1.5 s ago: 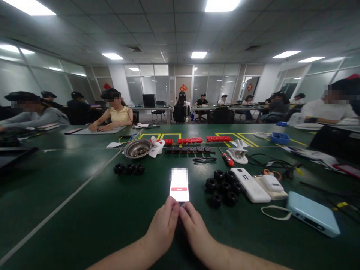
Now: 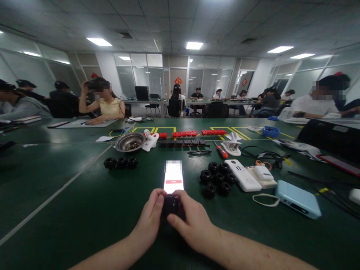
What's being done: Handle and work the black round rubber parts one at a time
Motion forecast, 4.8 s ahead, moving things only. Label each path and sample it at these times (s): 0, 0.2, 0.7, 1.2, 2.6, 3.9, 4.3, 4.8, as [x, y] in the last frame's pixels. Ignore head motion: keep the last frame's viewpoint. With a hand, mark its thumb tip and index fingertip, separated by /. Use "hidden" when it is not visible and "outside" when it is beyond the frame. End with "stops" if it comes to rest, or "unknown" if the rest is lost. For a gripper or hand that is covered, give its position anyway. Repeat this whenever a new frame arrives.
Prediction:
left hand: [164, 193]/[168, 198] [162, 191]/[168, 198] [163, 191]/[168, 198] [166, 193]/[171, 200] [169, 198]/[168, 198] [170, 196]/[170, 198] [168, 192]/[169, 197] [168, 192]/[169, 197]
right hand: [167, 221]/[169, 198] [170, 221]/[165, 203] [172, 217]/[165, 200] [172, 218]/[165, 198] [172, 213]/[169, 195] stops

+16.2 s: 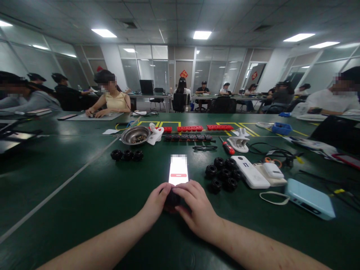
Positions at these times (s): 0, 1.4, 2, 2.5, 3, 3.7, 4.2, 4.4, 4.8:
left hand: [173, 184]/[176, 190] [176, 188]/[176, 191] [174, 186]/[176, 191] [174, 186]/[175, 191] [174, 185]/[175, 189] [177, 192]/[176, 187] [176, 190]/[174, 184] [174, 186]/[176, 187] [174, 187]/[176, 188]
right hand: [179, 206]/[173, 191] [177, 208]/[174, 191] [178, 209]/[173, 190] [178, 209]/[174, 189] [180, 206]/[176, 188] [180, 207]/[178, 184] [178, 205]/[176, 190] stops

